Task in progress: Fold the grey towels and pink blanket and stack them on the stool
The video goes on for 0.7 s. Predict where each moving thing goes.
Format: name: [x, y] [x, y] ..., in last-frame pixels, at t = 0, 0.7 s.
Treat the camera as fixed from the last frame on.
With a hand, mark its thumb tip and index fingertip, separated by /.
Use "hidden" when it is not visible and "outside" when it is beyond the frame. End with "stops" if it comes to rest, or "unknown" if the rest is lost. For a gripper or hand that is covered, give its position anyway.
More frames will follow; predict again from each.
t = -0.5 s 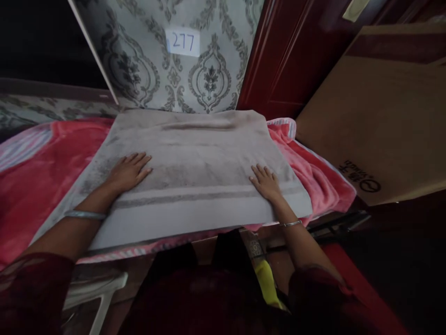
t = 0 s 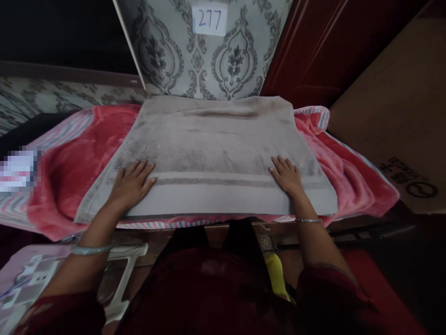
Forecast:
left hand: [154, 178]/[154, 165] [144, 191]/[141, 176]

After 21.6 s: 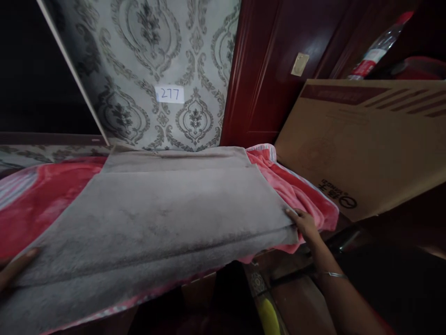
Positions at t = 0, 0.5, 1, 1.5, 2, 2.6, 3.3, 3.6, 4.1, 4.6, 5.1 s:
grey towel: [174, 214] [179, 211] [190, 212] [190, 212] [190, 212] [188, 205] [183, 206] stops
right hand: [287, 210]/[289, 216] [289, 211]/[290, 216] [284, 205]/[284, 201] [228, 195]/[228, 186] [229, 195]/[229, 187] [230, 197]/[230, 187] [243, 190]/[243, 181] [259, 186]/[261, 179] [243, 177]/[244, 172] [245, 178]/[247, 174] [199, 227]/[198, 209]

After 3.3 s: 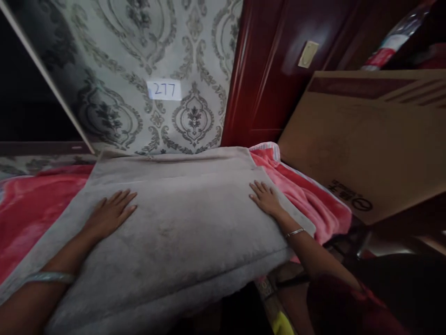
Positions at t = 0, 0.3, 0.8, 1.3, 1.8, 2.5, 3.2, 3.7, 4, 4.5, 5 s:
left hand: [131, 206]/[133, 194] [130, 205]/[132, 193] [127, 205]/[130, 193] [108, 199]/[98, 194] [183, 256]/[182, 230] [130, 278]/[129, 251] [205, 283]/[208, 264] [201, 288]/[211, 266] [208, 291]/[212, 266] [186, 314]/[192, 287] [188, 313]/[192, 291]
right hand: [249, 195]/[248, 185] [267, 190]/[268, 182] [248, 181]/[249, 174] [250, 181]/[251, 176] [206, 245]/[203, 222] [271, 220]/[268, 205] [204, 232]/[192, 221] [190, 193]/[188, 183] [192, 190]/[190, 182] [163, 266]/[145, 257] [162, 199]/[159, 189]

